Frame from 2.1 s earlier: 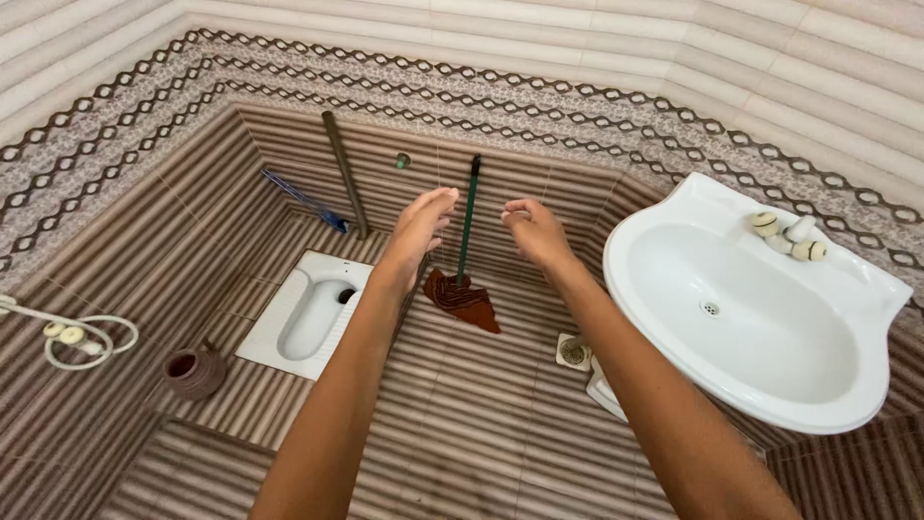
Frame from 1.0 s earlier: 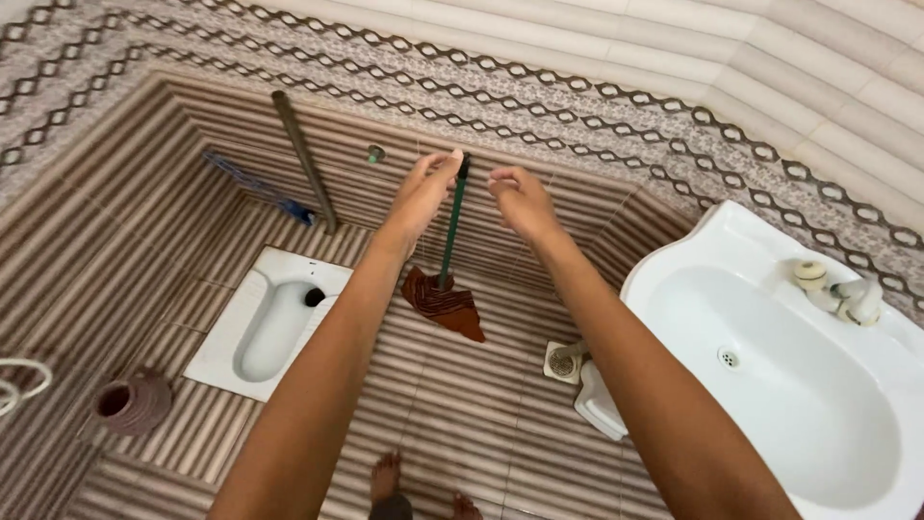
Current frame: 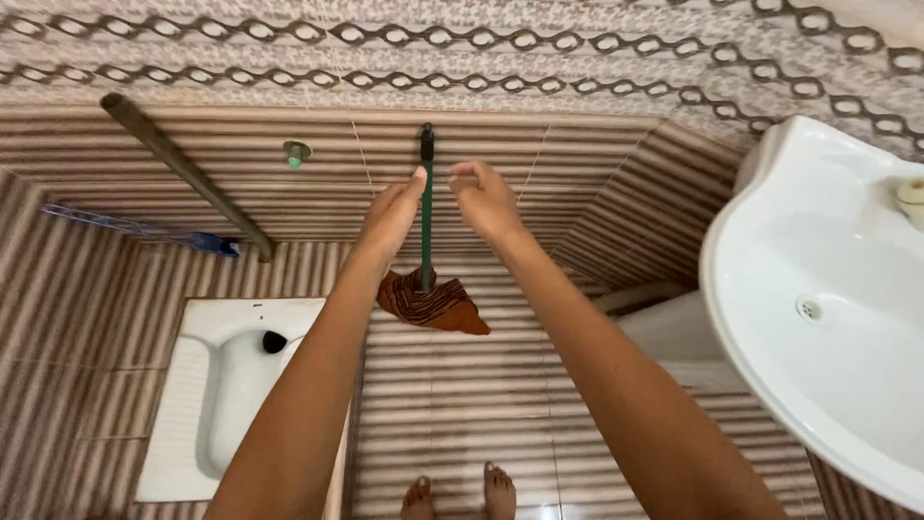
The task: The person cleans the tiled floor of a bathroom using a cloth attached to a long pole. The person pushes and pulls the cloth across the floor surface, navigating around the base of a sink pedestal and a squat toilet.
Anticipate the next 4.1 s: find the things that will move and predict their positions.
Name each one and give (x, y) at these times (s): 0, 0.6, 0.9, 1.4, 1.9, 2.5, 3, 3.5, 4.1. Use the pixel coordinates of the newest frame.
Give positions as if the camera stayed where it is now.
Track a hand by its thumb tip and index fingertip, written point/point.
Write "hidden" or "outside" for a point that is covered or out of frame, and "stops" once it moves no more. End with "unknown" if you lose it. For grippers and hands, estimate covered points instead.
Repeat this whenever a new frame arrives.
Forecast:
green-handled mop with striped brown cloth: (426, 248) (426, 248) (428, 237) (422, 250) (416, 319) (417, 322) (415, 296) (418, 304) (421, 362)
left hand: (421, 169)/(420, 189) (422, 145)/(421, 160) (418, 117)/(432, 127) (407, 155)/(418, 173) (401, 306)/(408, 321) (394, 335)/(412, 350) (395, 308)/(414, 321) (403, 324)/(411, 335) (402, 424)/(416, 438)
right hand: (454, 182)/(453, 172) (439, 175)/(443, 161) (435, 156)/(437, 129) (440, 169)/(426, 174) (403, 309)/(395, 322) (397, 335)/(397, 350) (401, 304)/(402, 320) (406, 315)/(408, 331) (405, 397)/(406, 394)

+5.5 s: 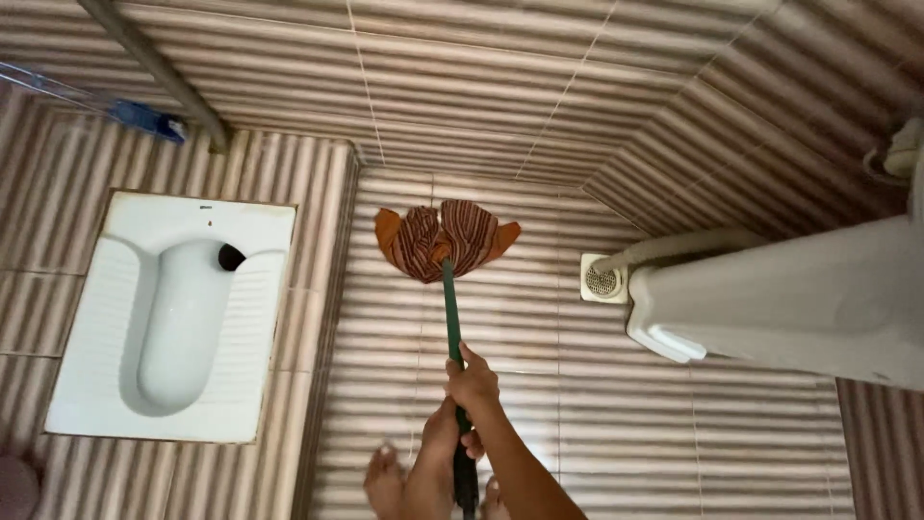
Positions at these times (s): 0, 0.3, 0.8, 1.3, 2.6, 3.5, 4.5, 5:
green-handled mop with striped brown cloth: (452, 311) (459, 291) (468, 252) (482, 304) (500, 240) (512, 282) (526, 273) (526, 253)
left hand: (449, 392)/(468, 418) (454, 355)/(473, 376) (467, 299)/(484, 317) (484, 371)/(508, 396) (489, 282)/(489, 293) (514, 324)/(516, 344) (547, 297)/(541, 303) (542, 270)/(542, 277)
right hand: (447, 362)/(463, 346) (454, 327)/(469, 311) (466, 276)/(478, 264) (480, 342)/(489, 326) (492, 269)/(496, 272) (496, 322)/(504, 308) (515, 299)/(505, 301) (517, 272)/(513, 265)

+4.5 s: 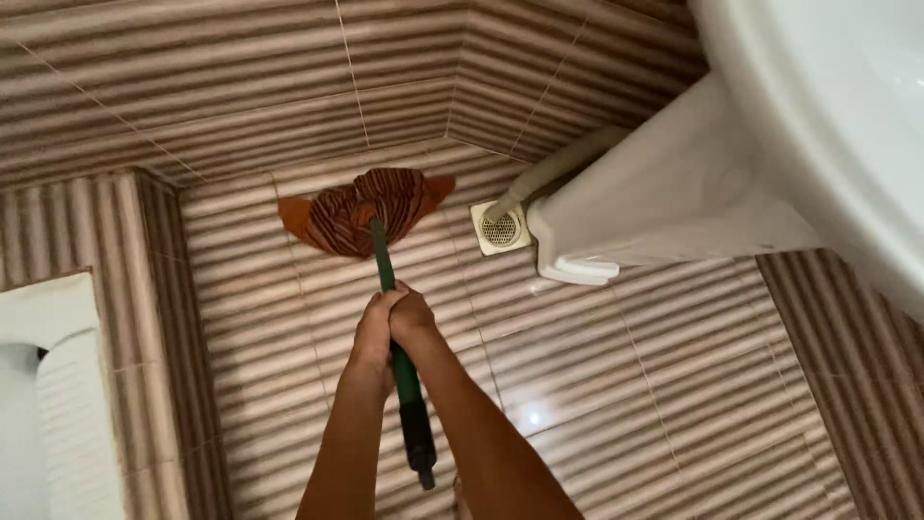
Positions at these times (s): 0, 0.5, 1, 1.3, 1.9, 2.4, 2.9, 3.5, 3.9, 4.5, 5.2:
green-handled mop with striped brown cloth: (384, 266) (387, 240) (423, 284) (428, 295) (432, 229) (435, 286) (441, 385) (445, 346) (446, 346) (462, 429) (439, 361)
left hand: (399, 290)/(406, 296) (394, 258)/(404, 263) (440, 319)/(444, 318) (448, 333)/(441, 325) (446, 250)/(452, 258) (451, 334)/(448, 325) (461, 461)/(447, 441) (463, 399)/(452, 385) (468, 401)/(458, 386) (491, 510)/(479, 487) (462, 406)/(458, 391)
right hand: (389, 296)/(384, 300) (394, 263)/(392, 255) (430, 314)/(431, 301) (434, 324)/(427, 317) (438, 251)/(433, 251) (436, 326)/(435, 327) (448, 435)/(453, 417) (450, 377)/(445, 379) (451, 379)/(449, 365) (468, 469)/(464, 454) (450, 386)/(447, 380)

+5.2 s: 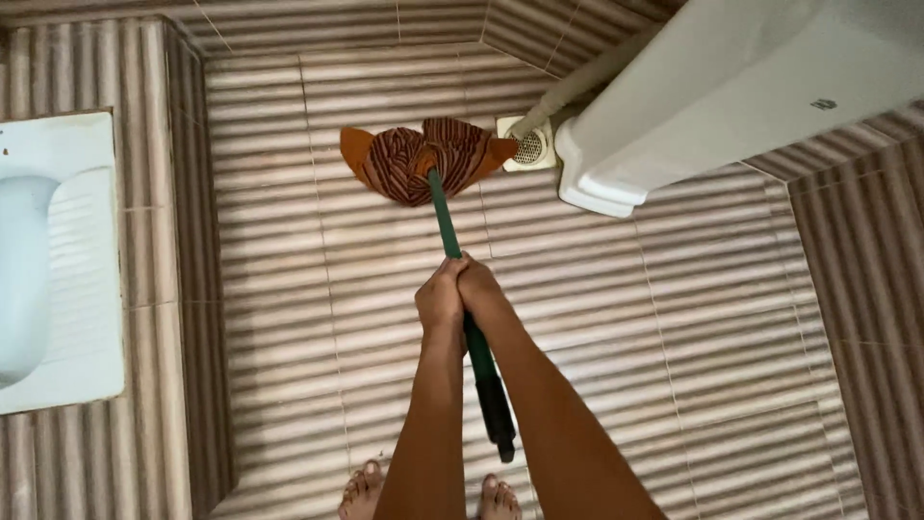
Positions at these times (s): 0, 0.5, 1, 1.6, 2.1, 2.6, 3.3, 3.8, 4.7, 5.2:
green-handled mop with striped brown cloth: (445, 224) (437, 245) (421, 327) (373, 244) (352, 279) (311, 364) (279, 258) (270, 309) (277, 374) (282, 303)
left hand: (462, 256)/(459, 251) (451, 283)/(454, 285) (432, 384)/(433, 376) (378, 279)/(390, 277) (350, 327)/(367, 331) (303, 433)/(328, 434) (266, 299)/(289, 312) (252, 370)/(278, 378) (259, 460)/(278, 448) (272, 358)/(289, 363)
right hand: (453, 258)/(450, 256) (439, 286)/(437, 283) (432, 373)/(424, 363) (388, 280)/(384, 279) (363, 321)/(367, 316) (314, 422)/(323, 397) (296, 295)/(299, 293) (283, 358)/(302, 333) (291, 439)/(316, 413) (298, 342)/(304, 327)

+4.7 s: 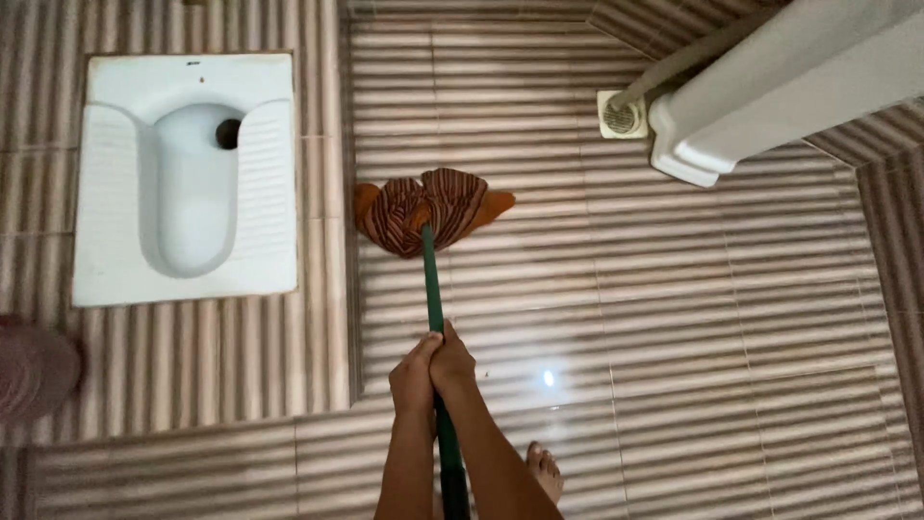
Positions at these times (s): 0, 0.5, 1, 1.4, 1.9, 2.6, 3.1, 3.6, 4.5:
green-handled mop with striped brown cloth: (432, 282) (445, 220) (495, 283) (546, 312) (575, 255) (595, 257) (623, 317) (668, 289) (688, 310)
left hand: (437, 338)/(436, 341) (454, 253)/(455, 266) (508, 335)/(503, 333) (563, 369)/(549, 362) (587, 293)/(574, 297) (591, 297)/(585, 311) (617, 365)/(603, 366) (665, 330)/(645, 332) (714, 362)/(694, 365)
right hand: (436, 342)/(447, 328) (447, 258)/(444, 252) (493, 334)/(497, 321) (541, 363)/(542, 352) (557, 295)/(544, 290) (578, 302)/(577, 288) (594, 363)/(596, 348) (635, 331)/(634, 319) (651, 345)/(649, 336)

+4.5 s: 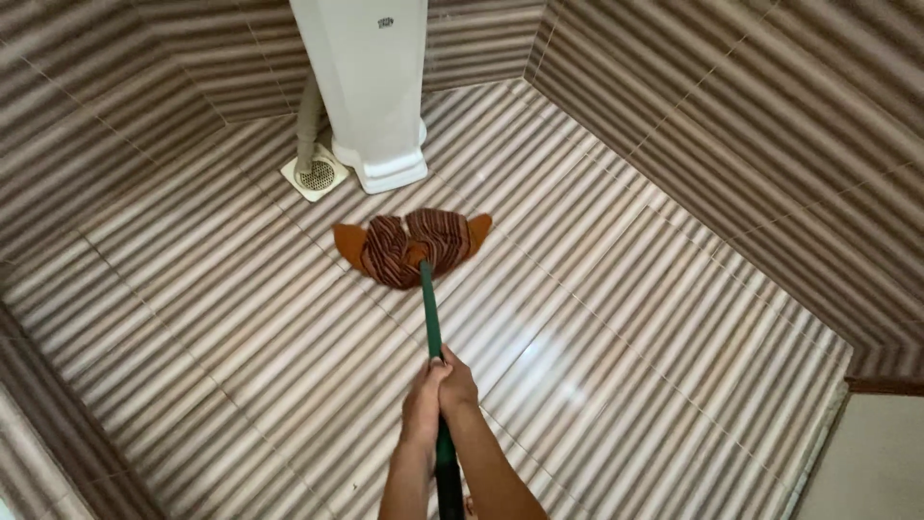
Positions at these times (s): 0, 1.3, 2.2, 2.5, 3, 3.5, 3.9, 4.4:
green-handled mop with striped brown cloth: (430, 312) (441, 238) (507, 303) (507, 289) (510, 229) (510, 183) (512, 167) (529, 188)
left hand: (444, 360)/(452, 362) (453, 252)/(466, 270) (532, 354)/(517, 350) (525, 335)/(518, 332) (527, 247)/(530, 268) (530, 193)/(533, 214) (527, 179)/(532, 204) (560, 197)/(563, 219)
right hand: (438, 356)/(443, 343) (449, 273)/(447, 265) (511, 351)/(511, 343) (507, 336)/(505, 326) (501, 269)/(503, 263) (510, 232)/(509, 228) (513, 210)/(512, 207) (533, 228)/(526, 225)

